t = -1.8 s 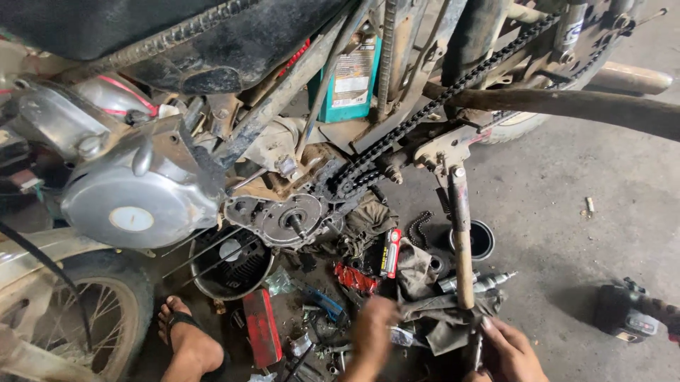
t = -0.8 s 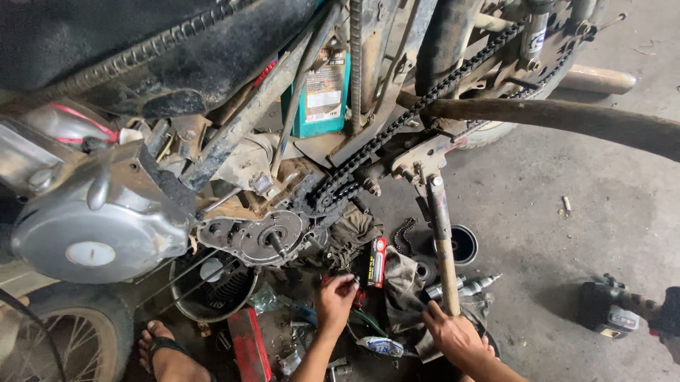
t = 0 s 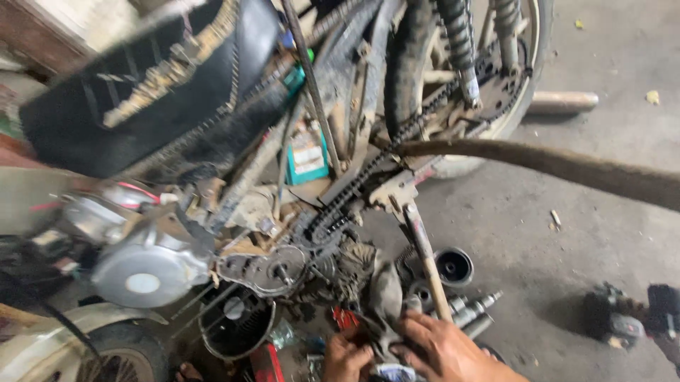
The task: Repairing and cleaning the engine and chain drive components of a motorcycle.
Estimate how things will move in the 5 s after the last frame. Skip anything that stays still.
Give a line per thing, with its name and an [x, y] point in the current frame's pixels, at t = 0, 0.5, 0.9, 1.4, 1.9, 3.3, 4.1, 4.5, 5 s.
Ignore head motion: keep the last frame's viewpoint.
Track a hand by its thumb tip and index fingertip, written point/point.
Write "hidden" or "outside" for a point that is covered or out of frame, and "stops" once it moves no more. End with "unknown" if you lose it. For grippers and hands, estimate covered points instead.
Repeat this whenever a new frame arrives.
grey cloth rag: [385, 308] [384, 346] [370, 326] [376, 316] [367, 319] [371, 359] [421, 321] [432, 326] [432, 326]
RTV sealant tube: [395, 374] [395, 374] [395, 374] [395, 374] [395, 374] [395, 374] [395, 374] [395, 374] [398, 340]
short silver bolt: hidden hidden hidden hidden hidden hidden [300, 331] [303, 334] [311, 344]
left hand: [370, 345]/[375, 326] [375, 364]/[372, 344] [364, 363]/[365, 351] [362, 357]/[364, 354] [355, 366]/[358, 346] [361, 377]/[362, 369] [291, 336]/[293, 329] [291, 342]/[295, 331] [301, 352]/[297, 340]
right hand: [401, 351]/[397, 326] [397, 347]/[393, 340] [395, 356]/[394, 339] [400, 344]/[395, 319] [401, 350]/[392, 344] [379, 360]/[385, 353] [426, 346]/[410, 331] [392, 370]/[387, 350] [394, 367]/[386, 353]

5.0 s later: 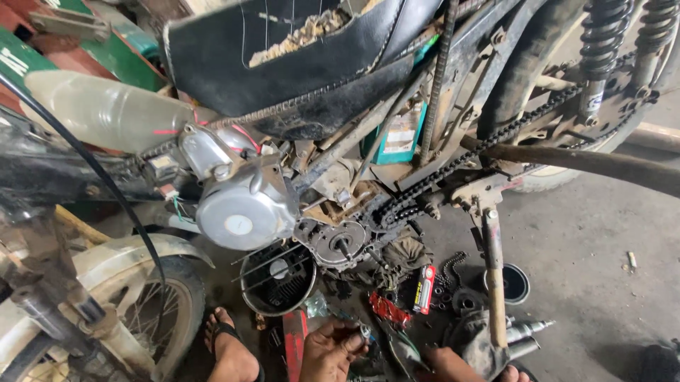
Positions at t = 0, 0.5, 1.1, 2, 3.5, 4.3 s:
RTV sealant tube: [438, 343] [476, 295] [475, 309] [477, 308] [485, 362] [487, 365]
short silver bolt: [365, 332] [393, 349] [402, 357] [409, 362] [395, 341] [395, 339]
left hand: [355, 337]/[353, 325] [382, 345]/[390, 337] [392, 352]/[395, 348] [396, 364]/[400, 350] [391, 353]/[389, 339] [391, 356]/[390, 336]
right hand: [424, 374]/[418, 358] [466, 306]/[459, 302] [465, 320]/[462, 308] [467, 321]/[465, 305] [465, 355]/[473, 343] [468, 357]/[473, 349]

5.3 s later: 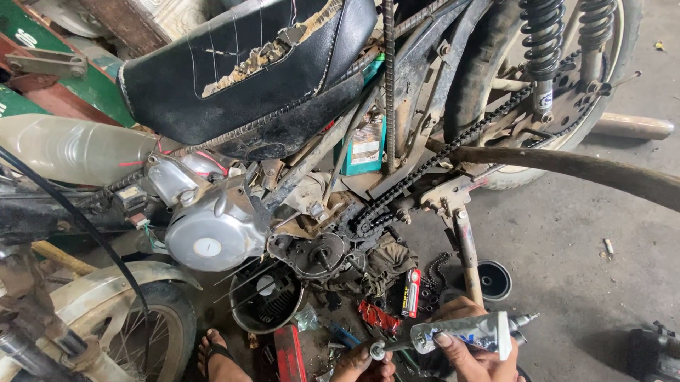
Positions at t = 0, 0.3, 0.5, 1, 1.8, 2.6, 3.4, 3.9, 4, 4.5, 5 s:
RTV sealant tube: [459, 334] [458, 333] [456, 335] [427, 294] [429, 371] [429, 371] [429, 371] hidden hidden hidden hidden
short silver bolt: [377, 351] [377, 353] [379, 363] [362, 337] hidden hidden [350, 303] hidden hidden hidden hidden
left hand: [374, 348]/[386, 356] [364, 348]/[382, 361] [369, 347]/[383, 365] [349, 336]/[362, 336] outside [395, 273]/[394, 271] [355, 309]/[357, 307] [342, 301]/[343, 295] [341, 298]/[342, 293] [337, 297]/[338, 289] [336, 302]/[338, 303]
right hand: [440, 335]/[442, 325] [438, 334]/[440, 325] [437, 337]/[438, 327] [424, 312]/[421, 304] [423, 350]/[432, 341] [445, 337]/[449, 326] [370, 298]/[375, 294] [334, 279]/[338, 280] [332, 277]/[337, 275] [333, 274]/[337, 273] [350, 268]/[354, 258]

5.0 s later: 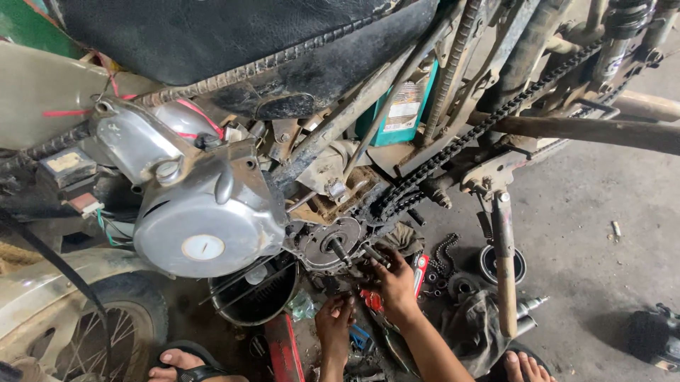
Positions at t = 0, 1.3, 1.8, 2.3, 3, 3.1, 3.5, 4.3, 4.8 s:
left hand: [352, 298]/[352, 298] [348, 300]/[347, 291] [348, 300]/[349, 297] [350, 301]/[350, 297] [349, 300]/[349, 296] [347, 298]/[347, 294] [346, 297]/[347, 294] [350, 296]/[350, 289] [336, 291]/[342, 282]
right hand: [374, 261]/[375, 247] [358, 287]/[357, 277] [350, 276]/[351, 269] [355, 270]/[357, 267] [354, 264]/[356, 260] [353, 264]/[356, 262] [365, 263]/[364, 256] [364, 276]/[360, 265] [357, 268]/[359, 261]

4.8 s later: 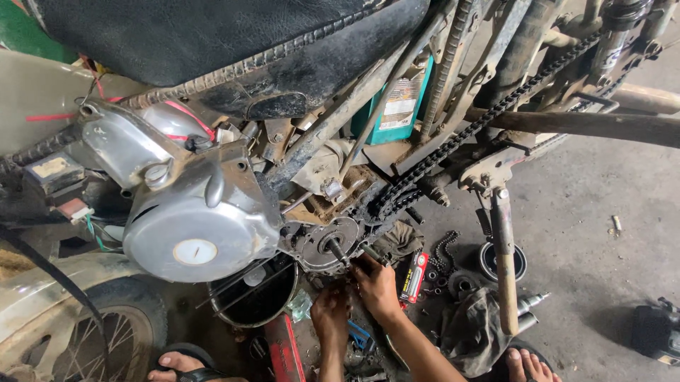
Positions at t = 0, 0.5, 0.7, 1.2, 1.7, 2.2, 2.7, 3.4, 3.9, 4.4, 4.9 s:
small chrome socket: hidden hidden hidden hidden hidden hidden hidden hidden [369, 277] [362, 271] [357, 264]
left hand: [334, 292]/[340, 283] [345, 285]/[342, 279] [345, 284]/[340, 274] [342, 281]/[332, 275] [347, 272]/[344, 269] [345, 272]/[344, 266] [347, 260]/[344, 256] [356, 260]/[356, 258] [350, 267]/[351, 261] [354, 269]/[355, 263] [346, 268]/[343, 259]
right hand: [355, 268]/[356, 261] [352, 266]/[351, 269] [351, 271]/[352, 263] [352, 269]/[352, 268] [359, 272]/[354, 271] [357, 266]/[353, 267] [389, 344]/[390, 341] [398, 368]/[406, 358] [377, 276]/[375, 275] [368, 274]/[363, 271] [364, 267]/[359, 263]

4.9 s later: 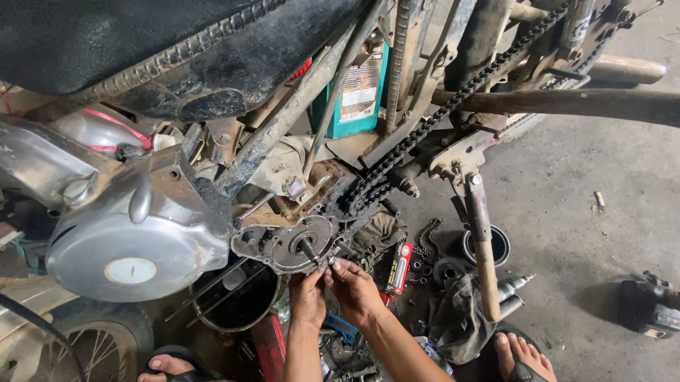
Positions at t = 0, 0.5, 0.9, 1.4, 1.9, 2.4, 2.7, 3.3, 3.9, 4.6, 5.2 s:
left hand: [321, 267]/[317, 258] [312, 271]/[312, 260] [313, 275]/[309, 260] [309, 276]/[308, 263] [302, 279]/[300, 266] [301, 283]/[300, 269] [302, 283]/[300, 267] [303, 282]/[303, 268] [305, 280]/[302, 265] [311, 274]/[309, 259] [313, 270]/[312, 262]
right hand: [339, 264]/[334, 261] [335, 260]/[332, 256] [334, 255]/[330, 256] [330, 250]/[328, 254] [331, 250]/[327, 259] [330, 252]/[327, 256] [330, 252]/[325, 256] [332, 254]/[326, 255] [333, 250]/[328, 258] [333, 251]/[329, 252] [330, 258]/[332, 253]

